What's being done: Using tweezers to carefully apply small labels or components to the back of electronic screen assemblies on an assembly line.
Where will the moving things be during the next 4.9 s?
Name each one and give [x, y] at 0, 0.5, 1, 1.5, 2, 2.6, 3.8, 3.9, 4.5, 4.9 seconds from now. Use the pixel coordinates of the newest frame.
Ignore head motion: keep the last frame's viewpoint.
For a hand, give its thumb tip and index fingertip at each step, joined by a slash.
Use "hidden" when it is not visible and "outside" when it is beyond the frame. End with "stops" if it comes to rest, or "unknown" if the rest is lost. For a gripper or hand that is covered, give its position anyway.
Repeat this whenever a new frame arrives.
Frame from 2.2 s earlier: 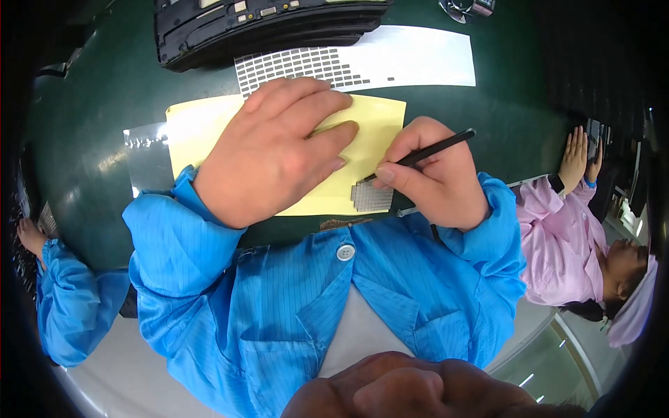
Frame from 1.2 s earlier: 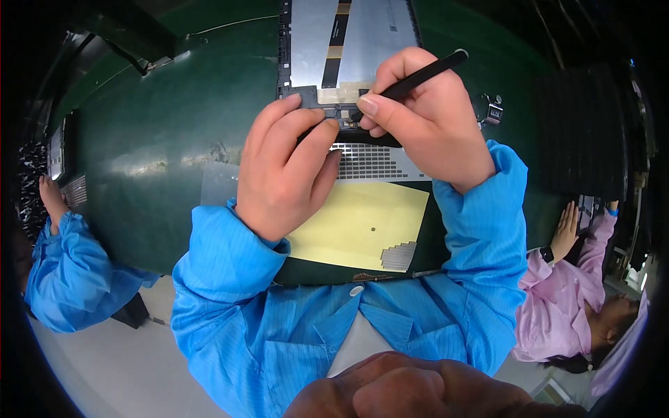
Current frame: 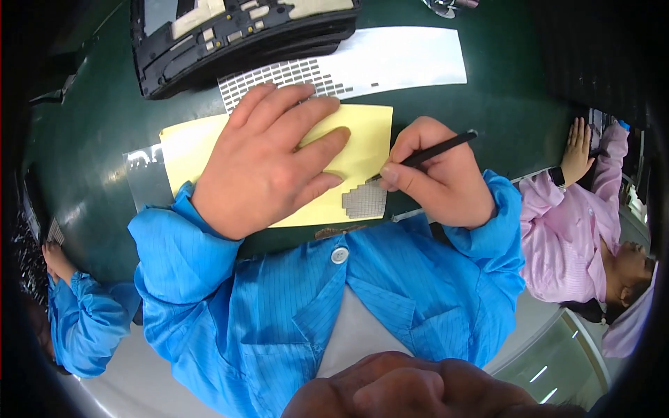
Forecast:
black tweezers: [424, 155] outside outside [439, 71] [442, 70] outside [384, 144] [383, 144] [381, 151] [390, 132]
left hand: [320, 177]/[337, 134] [304, 167]/[301, 138] [254, 106]/[249, 66] [319, 165]/[337, 113] [322, 163]/[333, 110] [184, 103]/[153, 100] [297, 183]/[309, 155] [296, 184]/[314, 154] [299, 183]/[316, 153] [298, 179]/[312, 150]
right hand: [388, 175]/[398, 162] [314, 0]/outside [293, 8]/outside [405, 80]/[415, 70] [409, 78]/[419, 70] outside [348, 163]/[359, 150] [345, 165]/[358, 150] [347, 170]/[357, 162] [361, 142]/[371, 129]

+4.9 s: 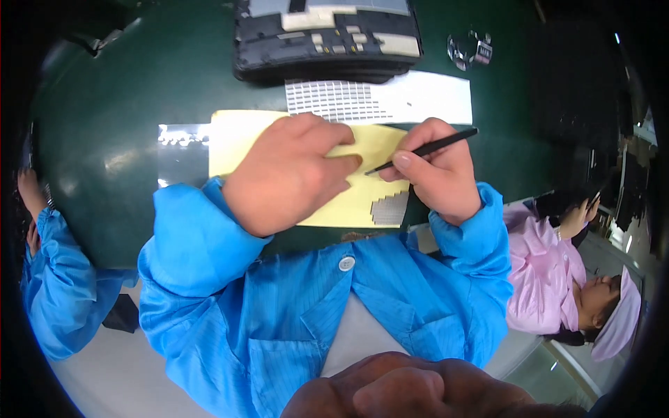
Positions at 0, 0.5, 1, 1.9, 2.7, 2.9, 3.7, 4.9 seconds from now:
black tweezers: [423, 150] outside outside [504, 25] [447, 149] [404, 153] [477, 189] hidden
tablet screen assembly: [326, 21] [326, 21] [326, 21] outside [82, 166] stops
clear plastic film strip: [183, 153] [183, 153] [183, 153] [183, 153] [183, 153] [193, 122] [320, 74] hidden
left hand: [335, 183]/[355, 158] [285, 72]/[262, 67] [287, 65]/[262, 49] [234, 50]/[216, 15] [106, 201]/[86, 193] [236, 166]/[197, 126] [238, 136]/[241, 89] [147, 45]/[165, 8]
right hand: [401, 155]/[408, 147] outside outside [480, 1]/outside [410, 143]/[404, 117] [389, 176]/[388, 156] [434, 154]/[439, 143] unknown

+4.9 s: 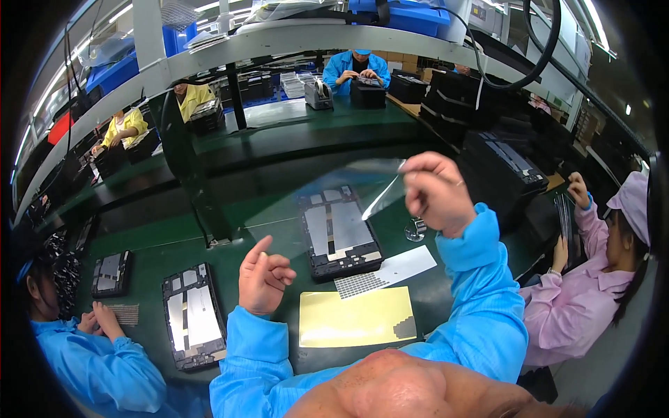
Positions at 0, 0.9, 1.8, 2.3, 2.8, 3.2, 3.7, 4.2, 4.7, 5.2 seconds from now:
black tweezers: hidden hidden [426, 10] [396, 25] [423, 35] [405, 43] [478, 235] [424, 228] [443, 242] [422, 250]
clear plastic film strip: [329, 204] [429, 20] hidden hidden hidden hidden hidden hidden hidden hidden
left hand: [268, 257]/[273, 242] [297, 268]/[299, 256] [307, 276]/[306, 261] [310, 279]/[310, 261] [312, 282]/[312, 264] [314, 287]/[314, 268] [312, 277]/[306, 263] [306, 280]/[293, 260] [315, 285]/[301, 263] [368, 323]/[364, 298]
right hand: [412, 174]/[406, 168] [489, 56]/[489, 60] outside/[401, 7] [369, 12]/[372, 24] [388, 22]/[407, 15] [387, 39]/[399, 25] [458, 229]/[463, 228] [409, 237]/[416, 217] [427, 241]/[423, 236] [408, 257]/[411, 252]

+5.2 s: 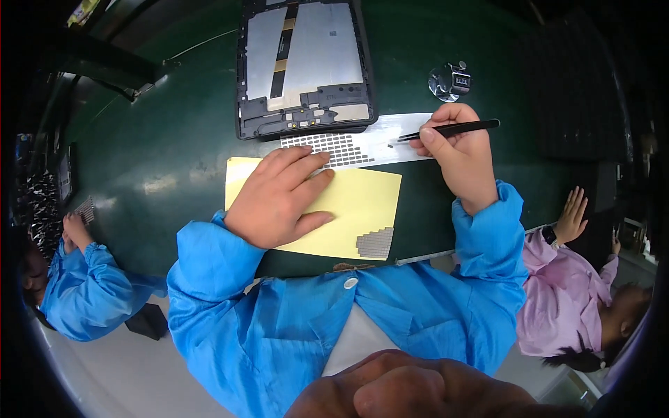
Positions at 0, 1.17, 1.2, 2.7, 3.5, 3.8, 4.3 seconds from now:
black tweezers: [450, 130] [396, 101] [380, 90] [382, 81] [402, 209] [370, 83] [338, 77]
left hand: [326, 215]/[328, 174] [296, 172]/[294, 152] [289, 164]/[286, 145] [292, 158]/[297, 133] [335, 218]/[349, 196] [317, 198]/[321, 181] [288, 150]/[287, 128]
right hand: [423, 129]/[430, 121] [371, 108]/[381, 99] [351, 106]/[360, 95] [345, 105]/[352, 93] [376, 222]/[385, 212] [335, 104]/[343, 92] [304, 104]/[311, 92]

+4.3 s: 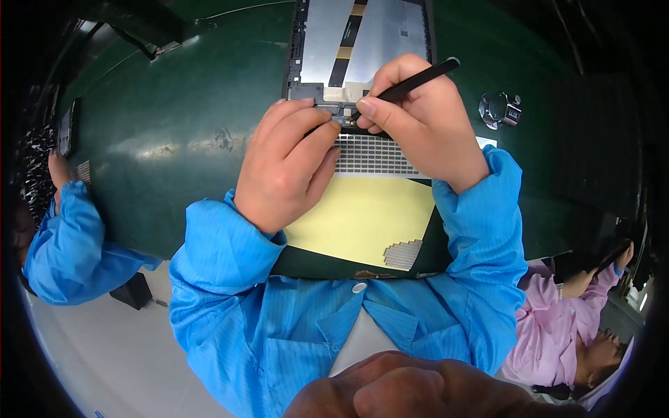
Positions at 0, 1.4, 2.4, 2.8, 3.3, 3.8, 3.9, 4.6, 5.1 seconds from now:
black tweezers: [406, 87] [444, 88] [463, 82] [481, 135] [454, 211] [465, 190] [460, 188] [472, 144] [386, 93]
tablet screen assembly: [361, 47] [361, 47] [348, 44] [179, 148] [163, 151] [163, 151] [163, 151] [163, 151] hidden
yellow backing sheet with gray pads: [355, 220] [355, 220] [355, 220] [355, 220] [355, 220] [354, 197] [350, 198] [340, 201] [340, 201]
left hand: [329, 150]/[336, 128] [336, 179]/[343, 158] [278, 94]/[253, 59] [144, 219]/[141, 197] [278, 217]/[279, 184] [364, 230]/[387, 187] [370, 230]/[392, 190] [372, 222]/[388, 192] [311, 151]/[315, 122]
right hand: [364, 106]/[373, 95] [405, 99]/[412, 91] [450, 70]/[450, 61] [456, 134]/[459, 126] [429, 214]/[435, 203] [438, 192]/[444, 183] [438, 192]/[443, 184] [443, 144]/[447, 136] [348, 109]/[358, 103]

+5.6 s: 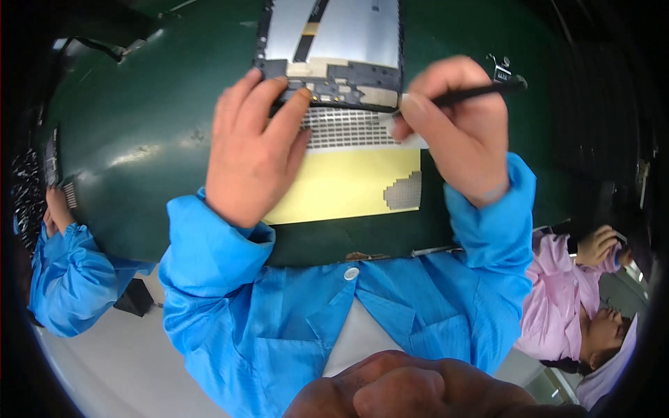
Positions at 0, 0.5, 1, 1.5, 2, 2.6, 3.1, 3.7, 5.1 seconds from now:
black tweezers: [452, 98] [442, 165] [473, 115] [419, 73] [429, 101] [457, 141] [407, 79] [465, 144] [404, 99]
left hand: [297, 132]/[308, 95] [355, 194]/[369, 161] [358, 200]/[370, 167] [322, 139]/[328, 112] [339, 146]/[347, 110] unknown
right hand: [400, 121]/[411, 105] [412, 182]/[418, 173] [430, 120]/[440, 113] [374, 88]/[385, 78] [392, 105]/[404, 98] [426, 148]/[435, 140] [367, 96]/[379, 87] [438, 149]/[445, 139] [355, 108]/[366, 100]

